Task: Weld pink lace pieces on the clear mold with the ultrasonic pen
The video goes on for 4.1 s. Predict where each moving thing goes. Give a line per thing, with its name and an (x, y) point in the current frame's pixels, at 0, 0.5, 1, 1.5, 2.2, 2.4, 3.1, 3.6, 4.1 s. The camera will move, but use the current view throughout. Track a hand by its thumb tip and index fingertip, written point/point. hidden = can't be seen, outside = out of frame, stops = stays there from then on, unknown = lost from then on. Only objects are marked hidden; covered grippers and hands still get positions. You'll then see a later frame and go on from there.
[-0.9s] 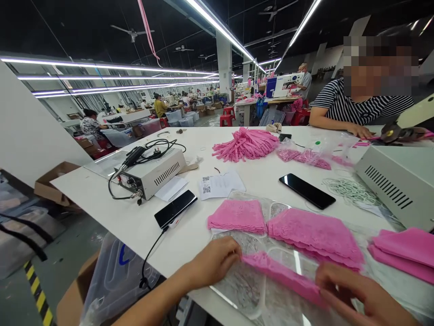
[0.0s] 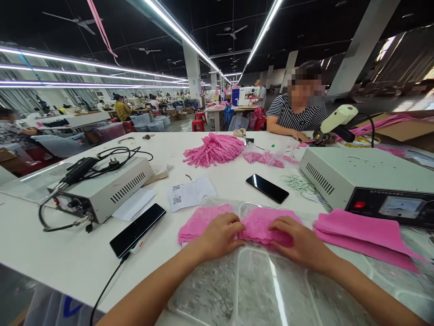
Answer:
pink lace piece: (264, 223) (267, 222) (266, 223) (257, 268) (251, 284) stops
left hand: (242, 242)/(243, 235) (250, 224)/(252, 231) (254, 216)/(257, 219) (231, 270)/(237, 269) (249, 241)/(250, 238) (250, 234)/(252, 236) (271, 217)/(274, 226) (335, 224)/(332, 219) (337, 218)/(332, 211)
right hand: (271, 237)/(269, 232) (270, 226)/(276, 235) (276, 224)/(274, 221) (295, 284)/(275, 281) (277, 236)/(269, 234) (273, 235)/(267, 236) (329, 229)/(331, 227) (334, 226)/(337, 227) (335, 222)/(337, 221)

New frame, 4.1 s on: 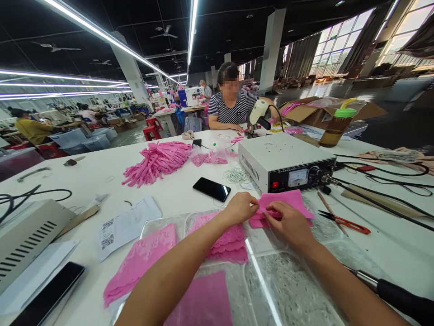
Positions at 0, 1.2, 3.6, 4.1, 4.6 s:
sheer pink mesh piece: (281, 206) (274, 245) hidden hidden (359, 302)
pink lace piece: hidden (205, 234) (239, 239) (307, 290) (326, 316)
left hand: (263, 207)/(261, 200) (265, 266)/(269, 253) (257, 252)/(268, 247) (271, 308)/(280, 293) outside/(312, 260)
right hand: (263, 210)/(265, 208) (276, 240)/(276, 231) unknown

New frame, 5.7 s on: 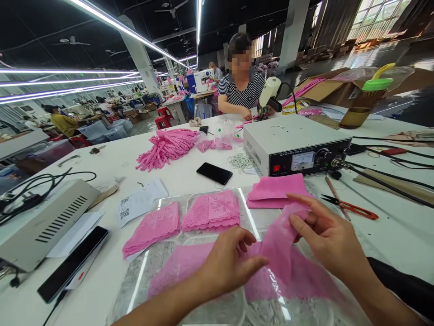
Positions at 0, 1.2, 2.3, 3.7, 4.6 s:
sheer pink mesh piece: (281, 240) (279, 268) (274, 273) stops
sheer pink mesh piece: (278, 189) (278, 189) (278, 187) (207, 257) (200, 265)
left hand: (267, 261)/(256, 246) (240, 246)/(259, 242) (266, 187)/(264, 181) (198, 242)/(201, 237) (192, 255)/(188, 241)
right hand: (289, 214)/(285, 196) (308, 255)/(296, 238) (270, 193)/(272, 187) (198, 243)/(204, 244) (197, 268)/(211, 268)

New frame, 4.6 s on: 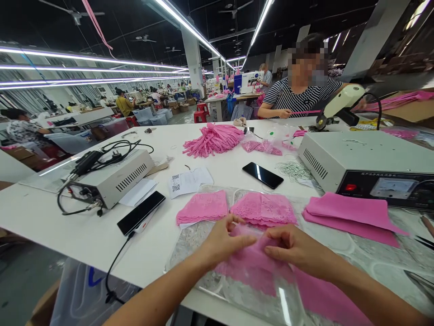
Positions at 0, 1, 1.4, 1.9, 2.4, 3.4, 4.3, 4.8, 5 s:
sheer pink mesh piece: (329, 301) (329, 301) (329, 301) (338, 285) (358, 293) (366, 304) (371, 304) (378, 308) (376, 307)
sheer pink mesh piece: (251, 252) (242, 252) (238, 258) (232, 237) stops
left hand: (255, 238)/(244, 225) (214, 249)/(223, 256) (205, 256)/(217, 258) (291, 283)/(308, 282) (350, 311)/(370, 296) (360, 296)/(386, 292) (352, 308)/(377, 305) (355, 308)/(377, 304) (355, 309)/(378, 303)
right hand: (262, 252)/(274, 257) (266, 263)/(256, 268) (280, 268)/(259, 274) (401, 320)/(370, 295) outside outside outside outside outside

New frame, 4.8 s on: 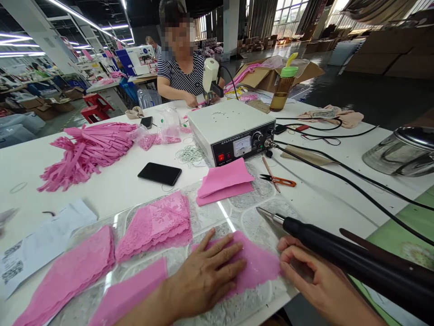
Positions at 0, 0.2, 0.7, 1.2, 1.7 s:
sheer pink mesh piece: (248, 264) (247, 263) (245, 256) (243, 252) (241, 254)
left hand: (233, 283)/(245, 263) (234, 283)/(246, 262) (247, 284)/(265, 269) (252, 286)/(269, 271) (253, 289)/(267, 274)
right hand: (282, 259)/(286, 271) (282, 261)/(291, 276) (295, 278)/(286, 275) (304, 286)/(287, 276) (305, 277)/(300, 273)

